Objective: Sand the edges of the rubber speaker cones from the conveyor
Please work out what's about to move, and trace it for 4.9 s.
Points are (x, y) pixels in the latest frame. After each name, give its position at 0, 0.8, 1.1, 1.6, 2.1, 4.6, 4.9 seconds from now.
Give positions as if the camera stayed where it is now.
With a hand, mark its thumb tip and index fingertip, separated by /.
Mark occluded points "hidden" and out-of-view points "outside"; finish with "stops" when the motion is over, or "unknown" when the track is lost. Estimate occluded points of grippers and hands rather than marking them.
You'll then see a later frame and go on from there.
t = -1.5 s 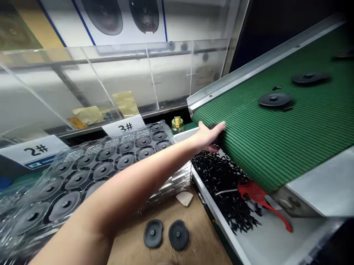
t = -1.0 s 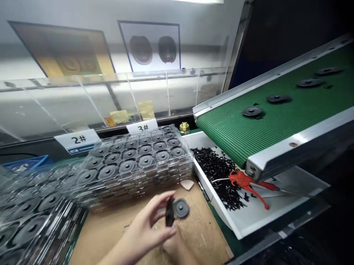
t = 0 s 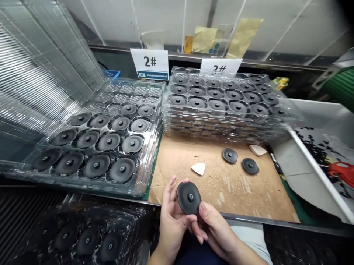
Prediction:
black rubber speaker cone: (189, 197) (174, 172) (186, 175) (229, 199) (245, 211) (222, 196) (221, 204)
white triangular sanding pad: (199, 169) (196, 167) (193, 186) (217, 182) (241, 178) (226, 199) (235, 188)
left hand: (193, 216)/(174, 178) (168, 176)/(171, 163) (189, 181)/(186, 164) (227, 201)/(222, 179) (242, 217)/(236, 189) (232, 200)/(218, 179) (228, 202)/(219, 182)
right hand: (199, 201)/(186, 223) (193, 168)/(190, 164) (187, 181)/(178, 176) (245, 194)/(227, 190) (255, 184)/(238, 178) (242, 206)/(226, 203) (253, 193)/(232, 198)

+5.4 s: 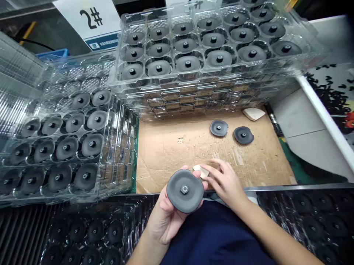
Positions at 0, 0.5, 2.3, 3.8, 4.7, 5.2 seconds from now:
black rubber speaker cone: (185, 191) (178, 184) (200, 205) (193, 209) (192, 201) (199, 217)
white triangular sanding pad: (201, 172) hidden (212, 165) (216, 179) (185, 230) (214, 206)
left hand: (168, 202)/(183, 170) (169, 190)/(175, 166) (189, 217)/(196, 177) (182, 236)/(182, 179) (190, 220)/(190, 178) (196, 238)/(195, 182)
right hand: (206, 176)/(199, 166) (198, 180)/(191, 179) (218, 173)/(203, 173) (220, 184)/(205, 184) (204, 238)/(180, 226) (231, 220)/(206, 214)

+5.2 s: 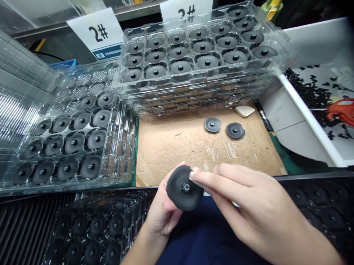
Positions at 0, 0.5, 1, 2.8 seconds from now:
black rubber speaker cone: (185, 188) (183, 185) (179, 184) hidden
white triangular sanding pad: (196, 177) (207, 176) (185, 171) hidden
left hand: (180, 200)/(184, 164) (166, 198)/(179, 166) (178, 187)/(177, 163) unknown
right hand: (209, 187)/(190, 184) (210, 173)/(201, 168) (200, 174)/(178, 174) (187, 188)/(171, 193)

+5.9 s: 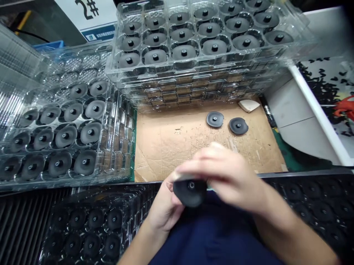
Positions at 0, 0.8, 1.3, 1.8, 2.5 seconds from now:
black rubber speaker cone: (190, 188) (166, 175) (177, 179) (174, 182) (168, 186)
white triangular sanding pad: (180, 177) (173, 195) (182, 171) (177, 170) (186, 154)
left hand: (187, 196)/(186, 163) (172, 182)/(169, 160) (177, 185)/(176, 158) unknown
right hand: (198, 173)/(180, 178) (172, 189)/(158, 185) (191, 176)/(177, 173) (177, 176)/(160, 180) (201, 166)/(193, 168)

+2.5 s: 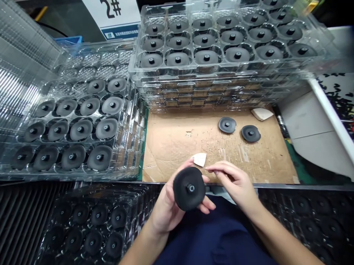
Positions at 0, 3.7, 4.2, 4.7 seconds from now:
right hand: (216, 170)/(207, 171) outside unknown

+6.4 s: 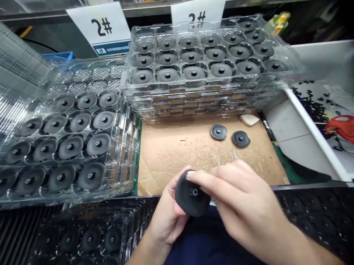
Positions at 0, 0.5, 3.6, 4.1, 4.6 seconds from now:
white triangular sanding pad: (191, 176) (202, 169) (210, 177) (199, 170) (178, 174)
black rubber speaker cone: (192, 194) (207, 199) hidden hidden (190, 191)
left hand: (186, 201)/(189, 169) (206, 204)/(204, 172) unknown
right hand: (209, 193)/(189, 191) (221, 177)/(203, 172) (216, 180)/(198, 185) (212, 172)/(191, 172) (204, 171)/(186, 169)

